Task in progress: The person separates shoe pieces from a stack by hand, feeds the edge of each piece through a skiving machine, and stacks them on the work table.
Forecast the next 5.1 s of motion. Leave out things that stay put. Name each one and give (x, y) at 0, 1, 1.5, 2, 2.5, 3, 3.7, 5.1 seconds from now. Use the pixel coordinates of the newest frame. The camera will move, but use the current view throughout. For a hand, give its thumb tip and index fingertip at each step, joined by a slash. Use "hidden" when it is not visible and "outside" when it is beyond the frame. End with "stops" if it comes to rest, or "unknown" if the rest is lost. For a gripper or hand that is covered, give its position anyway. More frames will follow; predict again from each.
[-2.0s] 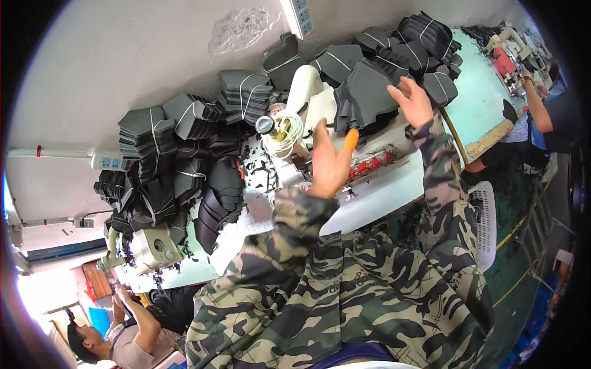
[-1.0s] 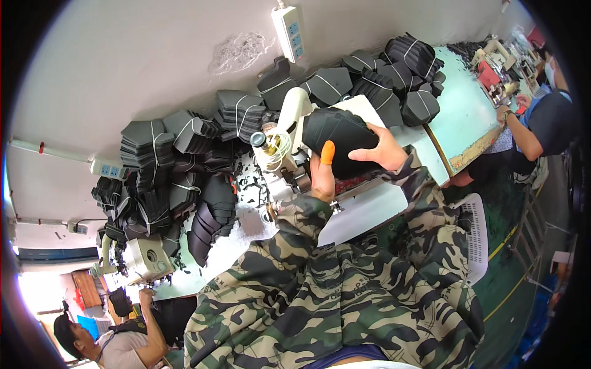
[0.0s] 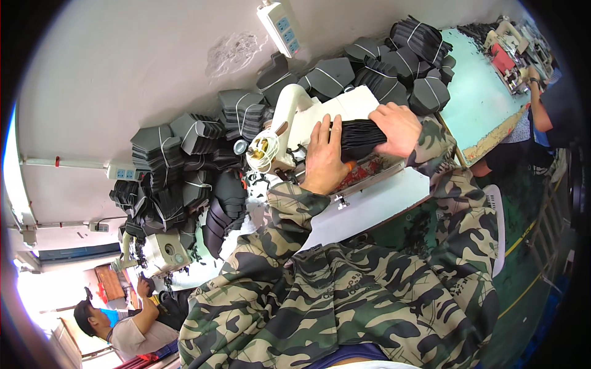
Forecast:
stack of black shoe pieces: (360, 137) (426, 151) (432, 157) stops
thick stack of black shoe pieces: (225, 208) (225, 208) (225, 208) (227, 214) (227, 217) (225, 224) (287, 262) (355, 133)
left hand: (349, 163)/(335, 119) (278, 231)/(273, 222) (254, 220)/(246, 211) (233, 230)/(217, 228) (245, 225)/(223, 213) (225, 226)/(217, 218) (287, 255)/(288, 232) (347, 156)/(337, 110)
right hand: (382, 153)/(372, 116) (429, 154)/(430, 150) (320, 244)/(314, 228) (241, 200)/(246, 178) (234, 220)/(244, 211) (238, 227)/(239, 218) (302, 262)/(296, 233) (364, 152)/(364, 107)

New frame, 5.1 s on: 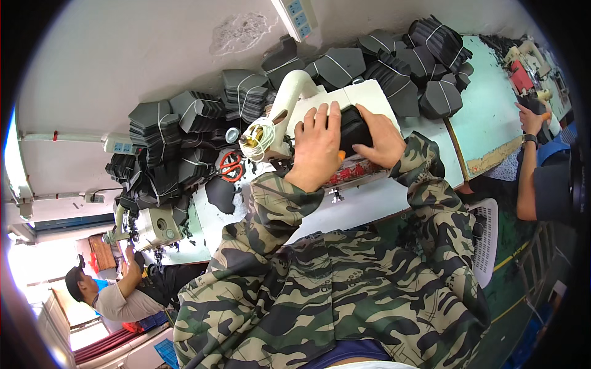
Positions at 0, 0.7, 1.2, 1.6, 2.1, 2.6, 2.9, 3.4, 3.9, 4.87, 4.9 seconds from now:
thick stack of black shoe pieces: (349, 129) (347, 129) (345, 133) (344, 167) (286, 210) (291, 206) (300, 204) (300, 200) (305, 200) (298, 201) (300, 199)
left hand: (339, 151)/(334, 104) (332, 155)/(324, 112) (333, 150)/(331, 106) (338, 186)/(337, 148) (286, 187)/(294, 182) (293, 172)/(298, 171) (295, 178)/(297, 177) (294, 173)/(294, 173) (296, 172)/(297, 174) (288, 173)/(287, 175) (291, 169)/(291, 170)
right hand: (358, 149)/(363, 103) (361, 150)/(364, 105) (355, 150)/(356, 103) (346, 181)/(345, 157) (309, 212)/(300, 218) (317, 202)/(305, 203) (318, 207)/(315, 200) (322, 203)/(319, 195) (328, 205)/(324, 197) (321, 204)/(317, 195) (323, 203)/(319, 194)

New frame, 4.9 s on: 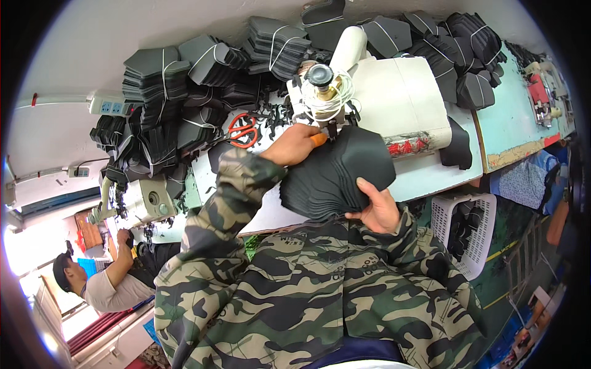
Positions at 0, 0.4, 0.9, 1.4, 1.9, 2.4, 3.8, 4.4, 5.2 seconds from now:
thick stack of black shoe pieces: (337, 173) (343, 171) (345, 172) (340, 170) (346, 168) (344, 168) (352, 168) (372, 164) (261, 177)
thin stack of black shoe pieces: (218, 156) (218, 156) (218, 156) (218, 156) (218, 156) (218, 156) (218, 156) (218, 156) (235, 160)
left hand: (324, 138)/(319, 139) (325, 140)/(320, 141) (309, 157)/(311, 162) (316, 147)/(314, 151) (322, 139)/(322, 140) (313, 147)/(310, 153) (325, 134)/(320, 137) (312, 133)/(314, 142) (236, 162)/(220, 166)
right hand: (361, 180)/(354, 170) (367, 181)/(359, 171) (369, 183)/(360, 175) (364, 183)/(354, 174) (369, 184)/(359, 172) (369, 184)/(359, 175) (372, 189)/(362, 173) (383, 186)/(377, 169) (276, 185)/(277, 177)

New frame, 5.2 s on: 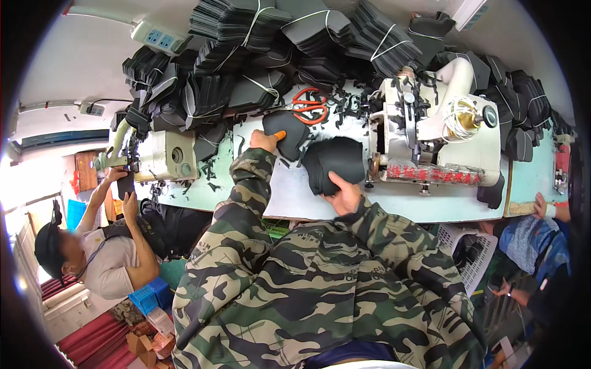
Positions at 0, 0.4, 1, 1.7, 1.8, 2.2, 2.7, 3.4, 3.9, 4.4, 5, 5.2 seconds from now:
thick stack of black shoe pieces: (333, 164) (333, 149) stops
thin stack of black shoe pieces: (286, 134) (270, 130) (406, 199) (438, 191) (439, 187) (444, 190) (443, 190) (449, 194) (456, 192) (512, 210) (378, 174) (339, 154)
left hand: (284, 136)/(263, 136) (271, 128)/(258, 118) (382, 159)/(379, 161) (395, 145)/(391, 144) (396, 147)/(389, 150) (393, 152)/(392, 153) (390, 150)/(384, 154) (398, 145)/(391, 144) (407, 143)/(399, 144) (444, 186)/(450, 174) (355, 172)/(352, 159) (332, 150)/(324, 139)
right hand: (331, 174)/(330, 166) (317, 183)/(314, 190) (393, 208)/(386, 193) (418, 193)/(411, 182) (417, 195)/(411, 185) (417, 197)/(417, 183) (415, 197)/(414, 182) (417, 199)/(414, 185) (421, 198)/(419, 185) (450, 219)/(458, 194) (369, 185)/(367, 167) (346, 186)/(365, 159)

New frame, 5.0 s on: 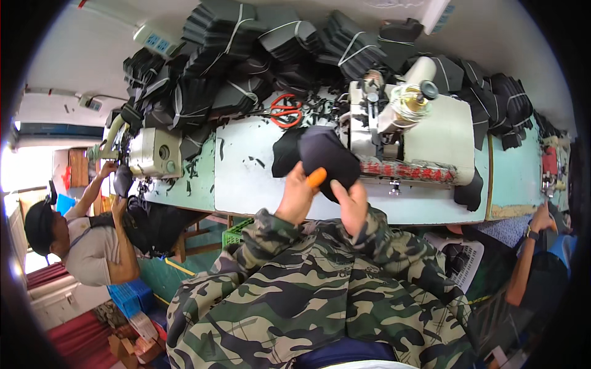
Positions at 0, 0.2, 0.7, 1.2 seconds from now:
thick stack of black shoe pieces: (287, 152) (287, 152) (301, 154) (299, 163)
thin stack of black shoe pieces: (329, 161) (307, 150) (305, 154) (301, 164)
left hand: (321, 170)/(319, 159) (301, 152)/(295, 143) (295, 158)/(291, 126) (312, 179)/(310, 156)
right hand: (332, 181)/(331, 165) (313, 185)/(331, 158) (303, 177)/(314, 175) (320, 208)/(326, 209)

